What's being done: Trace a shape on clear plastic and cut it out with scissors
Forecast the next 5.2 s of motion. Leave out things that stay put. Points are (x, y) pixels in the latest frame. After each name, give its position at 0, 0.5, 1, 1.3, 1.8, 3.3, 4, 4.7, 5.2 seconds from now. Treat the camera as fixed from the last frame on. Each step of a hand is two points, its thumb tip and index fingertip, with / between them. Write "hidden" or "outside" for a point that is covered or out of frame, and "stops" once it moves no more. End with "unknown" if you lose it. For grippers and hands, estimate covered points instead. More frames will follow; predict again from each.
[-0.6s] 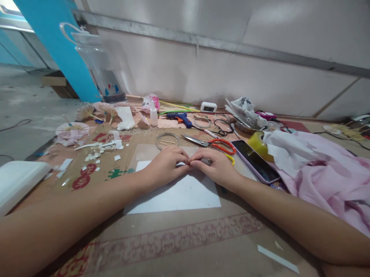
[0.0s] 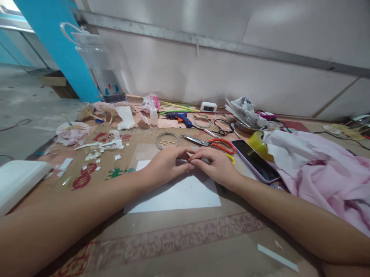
yellow-handled scissors: (207, 145) (207, 145) (207, 145) (207, 145) (207, 145) (207, 145) (207, 145) (207, 148) (214, 150)
small wooden stick: (189, 156) (189, 155) (190, 156) (191, 156) (192, 156) (194, 163) (192, 162) (189, 154) (186, 148)
left hand: (195, 166)/(198, 159) (190, 165)/(198, 156) (195, 165)/(196, 161) (194, 165)/(190, 167) (194, 166)/(190, 169) (192, 165)/(194, 168) (192, 167)/(192, 170) (190, 159)/(188, 163) (188, 153)/(187, 158)
right hand: (192, 161)/(190, 164) (191, 161)/(189, 164) (191, 161)/(189, 165) (190, 162)/(188, 165) (195, 159)/(187, 149) (195, 159)/(192, 163) (208, 148)/(203, 148) (213, 150)/(202, 139) (206, 162)/(202, 144)

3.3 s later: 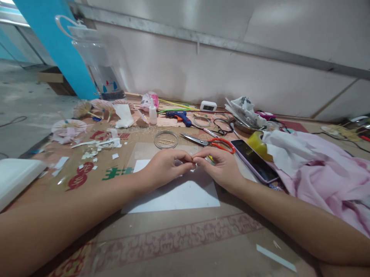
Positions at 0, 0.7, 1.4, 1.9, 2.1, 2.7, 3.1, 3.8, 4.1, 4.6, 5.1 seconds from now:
yellow-handled scissors: (206, 144) (206, 144) (207, 147) (215, 149) (216, 151) (215, 151) (212, 154) stops
small wooden stick: (194, 162) (192, 161) (188, 154) (186, 147) (186, 146) (187, 146) (188, 147) (187, 145) (186, 145) (187, 146) hidden
left hand: (192, 165)/(193, 168) (191, 166)/(192, 169) (190, 158)/(188, 162) (188, 152)/(186, 157) (187, 152)/(187, 156) (187, 152)/(188, 156) (187, 153)/(189, 154) (186, 150)/(188, 153) (187, 149)/(187, 155) (186, 151)/(189, 152) (186, 150)/(188, 148)
right hand: (194, 158)/(192, 163) (208, 147)/(203, 147) (213, 150)/(202, 138) (206, 161)/(202, 143) (209, 166)/(200, 145) (205, 165)/(200, 148) (203, 169)/(198, 153) (205, 170)/(200, 153) (207, 167)/(200, 155) (203, 170)/(198, 154) (204, 170)/(196, 155)

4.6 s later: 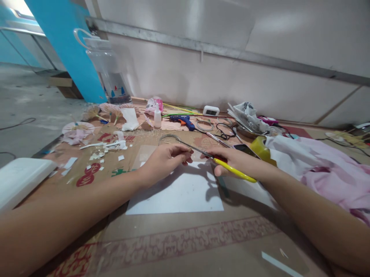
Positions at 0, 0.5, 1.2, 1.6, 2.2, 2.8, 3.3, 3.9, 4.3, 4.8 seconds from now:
yellow-handled scissors: (214, 158) (215, 158) (214, 159) (215, 160) (224, 140) stops
left hand: (190, 154)/(192, 156) (190, 154)/(192, 152) (189, 154)/(193, 154) (189, 155)/(192, 157) (181, 145)/(182, 144) (180, 148)/(181, 146) (195, 192)/(201, 169) (191, 170)/(191, 168) (193, 173)/(196, 161) (193, 176)/(196, 163)
right hand: (207, 173)/(201, 158) (208, 173)/(199, 158) (206, 175)/(199, 158) (205, 173)/(202, 162) (222, 143)/(220, 132) (214, 152)/(207, 147) (203, 163)/(192, 157) (201, 165)/(195, 151) (205, 166)/(191, 153) (200, 171)/(193, 154)

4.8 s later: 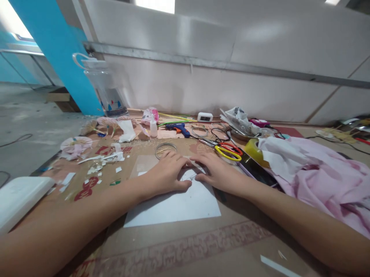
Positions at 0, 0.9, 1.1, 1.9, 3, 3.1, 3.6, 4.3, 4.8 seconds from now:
yellow-handled scissors: (216, 147) (216, 147) (216, 147) (216, 147) (216, 146) (216, 147) (206, 156) (206, 151) (206, 151)
clear plastic triangle ruler: (194, 165) (194, 164) (201, 149) (196, 153) (188, 182) stops
pink and white pen: hidden hidden hidden hidden hidden hidden (206, 141) (206, 143) (216, 138)
left hand: (189, 183)/(192, 169) (194, 181)/(194, 157) (192, 175)/(194, 155) (214, 227)/(214, 225) (189, 180)/(191, 183) (189, 180)/(191, 183) (189, 179)/(190, 183) (165, 149)/(164, 152) (162, 150)/(159, 155)
right hand: (196, 177)/(188, 161) (201, 163)/(201, 164) (207, 148)/(210, 150) (201, 153)/(201, 155) (213, 153)/(212, 141) (214, 151)/(213, 141) (201, 161)/(201, 148) (216, 149)/(210, 144) (219, 148)/(216, 140)

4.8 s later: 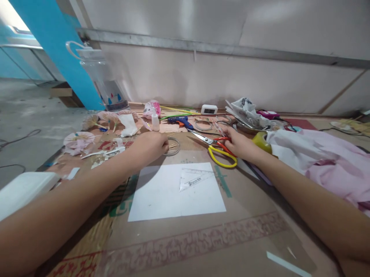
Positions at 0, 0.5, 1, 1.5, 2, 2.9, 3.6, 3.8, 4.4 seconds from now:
clear plastic triangle ruler: (191, 178) (191, 178) (191, 178) (191, 178) (194, 186) (196, 179) (198, 169) (194, 166) (196, 169)
pink and white pen: (221, 132) (236, 120) (234, 156) (243, 159) (217, 168) (208, 158) (213, 155) stops
left hand: (165, 145)/(162, 150) (166, 142)/(163, 148) (164, 145)/(170, 142) (192, 171)/(188, 174) (192, 173)/(189, 176) (195, 174)/(194, 175) (190, 188)/(198, 177) (189, 188)/(199, 176) (184, 189)/(200, 174)
right hand: (225, 142)/(221, 134) (227, 128)/(224, 117) (220, 159)/(234, 162) (220, 148)/(229, 163) (201, 162)/(196, 154) (202, 169)/(201, 169) (206, 163)/(203, 164) (205, 161)/(201, 161) (203, 165)/(200, 164)

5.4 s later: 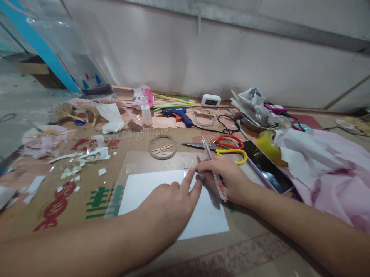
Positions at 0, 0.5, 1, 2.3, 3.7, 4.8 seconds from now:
pink and white pen: (214, 169) (215, 169) (215, 171) (222, 166) (228, 178) (229, 178)
left hand: (179, 201)/(199, 181) (178, 201)/(198, 181) (180, 200)/(198, 181) (180, 199)/(191, 184) (178, 199)/(192, 185) (178, 201)/(194, 182)
right hand: (202, 174)/(197, 174) (203, 175)/(198, 176) (202, 176)/(197, 175) (206, 167)/(202, 168) (204, 171)/(204, 167) (199, 173)/(206, 174)

